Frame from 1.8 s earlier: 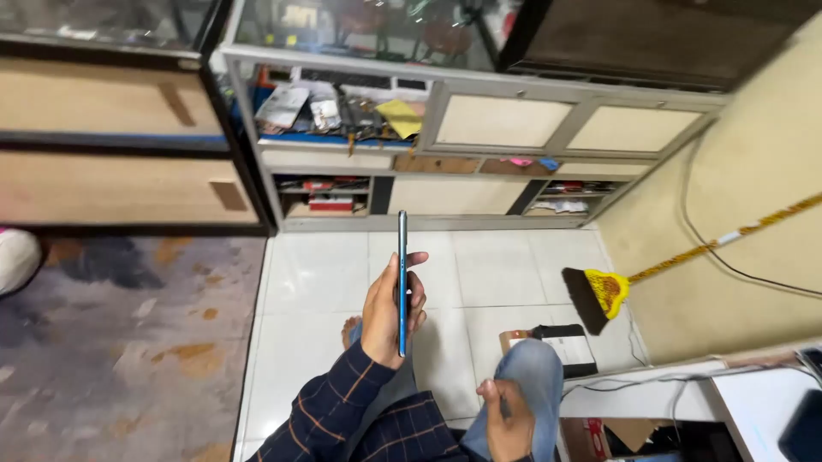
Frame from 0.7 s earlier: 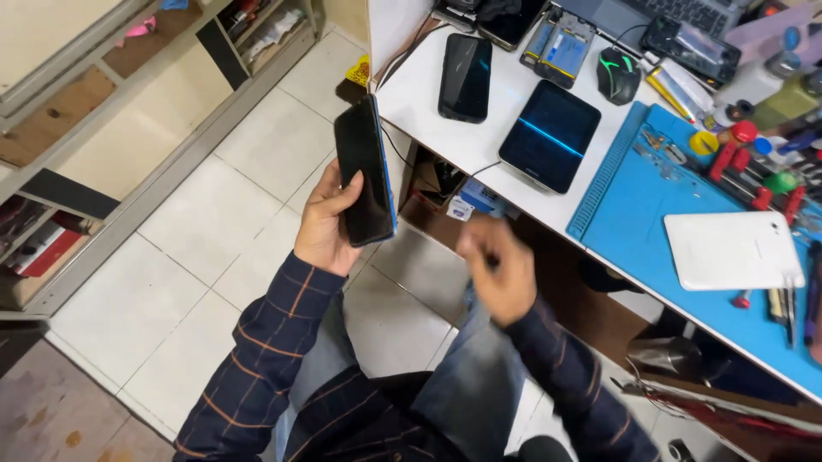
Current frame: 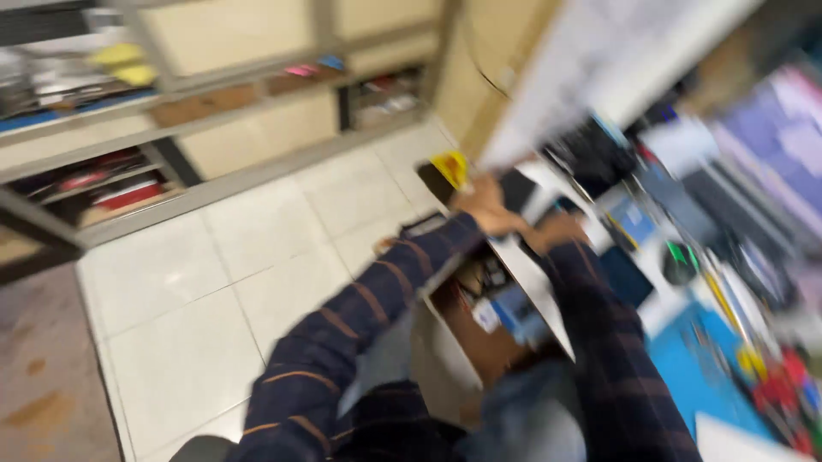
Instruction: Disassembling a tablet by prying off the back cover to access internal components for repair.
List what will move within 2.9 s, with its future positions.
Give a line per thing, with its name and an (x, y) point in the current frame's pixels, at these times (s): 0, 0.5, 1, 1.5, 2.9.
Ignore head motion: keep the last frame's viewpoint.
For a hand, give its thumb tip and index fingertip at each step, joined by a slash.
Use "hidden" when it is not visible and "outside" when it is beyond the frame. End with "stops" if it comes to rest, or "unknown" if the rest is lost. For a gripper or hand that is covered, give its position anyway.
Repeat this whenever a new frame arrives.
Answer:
blue smartphone: (510, 193) (534, 198) (544, 181) (546, 197) (546, 197)
black smartphone: (560, 214) (569, 238) (566, 220) (585, 238) (585, 238)
tablet with exposed internals: (622, 276) (622, 276) (622, 276) (622, 276) (630, 316)
left hand: (535, 223)/(497, 176) (542, 228)/(523, 185) (553, 204)/(540, 175) (508, 235)/(511, 211) (592, 295)/(598, 299)
right hand: (539, 219)/(565, 220) (544, 228)/(590, 227) (559, 224)/(586, 204) (671, 313)/(684, 328) (687, 418)/(701, 368)

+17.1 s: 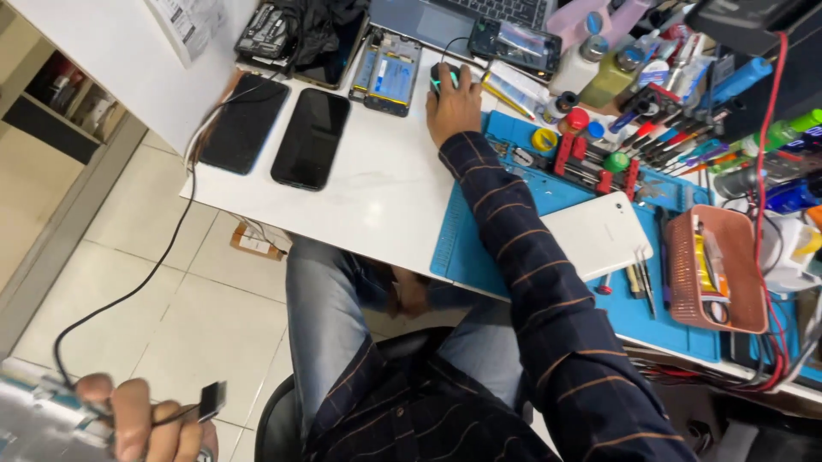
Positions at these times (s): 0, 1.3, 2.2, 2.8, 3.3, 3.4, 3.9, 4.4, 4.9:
tablet with exposed internals: (39, 424) (166, 309) (172, 253) (278, 298) (378, 248) (398, 234) (425, 217) (447, 194) (406, 166)
black gaming mouse: (448, 85) (451, 88) (453, 104) stops
black charging cable: (109, 305) (213, 242) (294, 240) (339, 238) (284, 202) (299, 207) (344, 211) (383, 214) (314, 194)
left hand: (74, 420)/(89, 390) (213, 300)/(248, 281) (267, 218)/(288, 220) (291, 252)/(343, 231) (349, 234)/(357, 217) (381, 229)/(387, 209) (401, 201)/(417, 199) (418, 196)/(400, 181) (654, 280)/(669, 280)
right hand: (432, 91)/(441, 63) (436, 98)/(445, 73) (413, 104)/(413, 106) (422, 255)/(402, 243) (469, 366)/(470, 287) (443, 347)/(471, 286) (444, 272)/(458, 260) (454, 263)/(471, 242) (427, 275)/(433, 249)

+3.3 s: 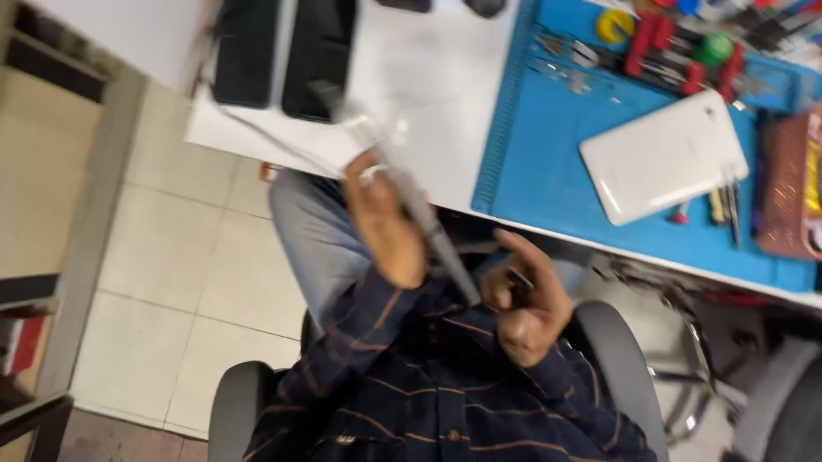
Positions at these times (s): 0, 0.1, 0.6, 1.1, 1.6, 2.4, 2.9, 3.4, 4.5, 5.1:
tablet with exposed internals: (401, 193) (424, 173) (455, 150) (483, 120) (430, 82) (499, 141) (464, 131) (448, 125) (463, 125) (464, 123)
black charging cable: (285, 146) (302, 151) (365, 152) (395, 155) (315, 130) (452, 192) (386, 134) (406, 133) (421, 115) (419, 113)
metal tweezers: (732, 209) (732, 209) (732, 209) (732, 209) (733, 221) hidden hidden (333, 64) (368, 76) (367, 74)
left hand: (365, 179)/(375, 155) (403, 170)/(409, 143) (425, 132)/(445, 126) (446, 124)/(423, 104) (737, 205)/(758, 204) unknown
right hand: (511, 326)/(510, 232) (479, 302)/(512, 232) (480, 217)/(497, 204) (492, 205)/(513, 178) (460, 213)/(466, 182) (508, 179)/(513, 164) (503, 171)/(511, 148) (520, 184)/(528, 163) (506, 180)/(517, 150) (507, 181)/(517, 151)

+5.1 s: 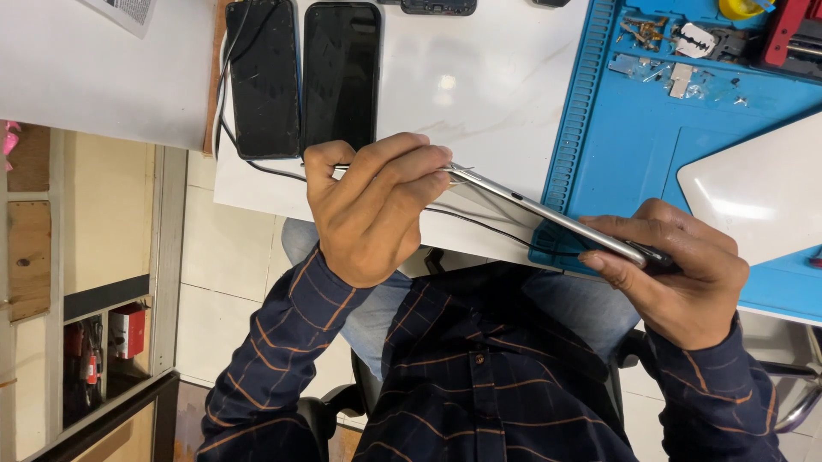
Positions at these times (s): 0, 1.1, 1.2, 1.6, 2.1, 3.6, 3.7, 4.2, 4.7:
metal tweezers: (396, 168) (387, 187) (390, 185) stops
left hand: (426, 162)/(441, 185) (430, 180)/(439, 189) (432, 179)/(439, 190) (435, 177)/(437, 189) (431, 179)/(440, 189) (422, 175)/(440, 193) stops
right hand: (583, 263)/(596, 220) (633, 284)/(626, 240) (635, 282)/(630, 243) (632, 276)/(635, 254) (632, 267)/(641, 250) (614, 270)/(615, 248) (614, 270)/(616, 249) (614, 267)/(620, 250) (618, 267)/(625, 258)

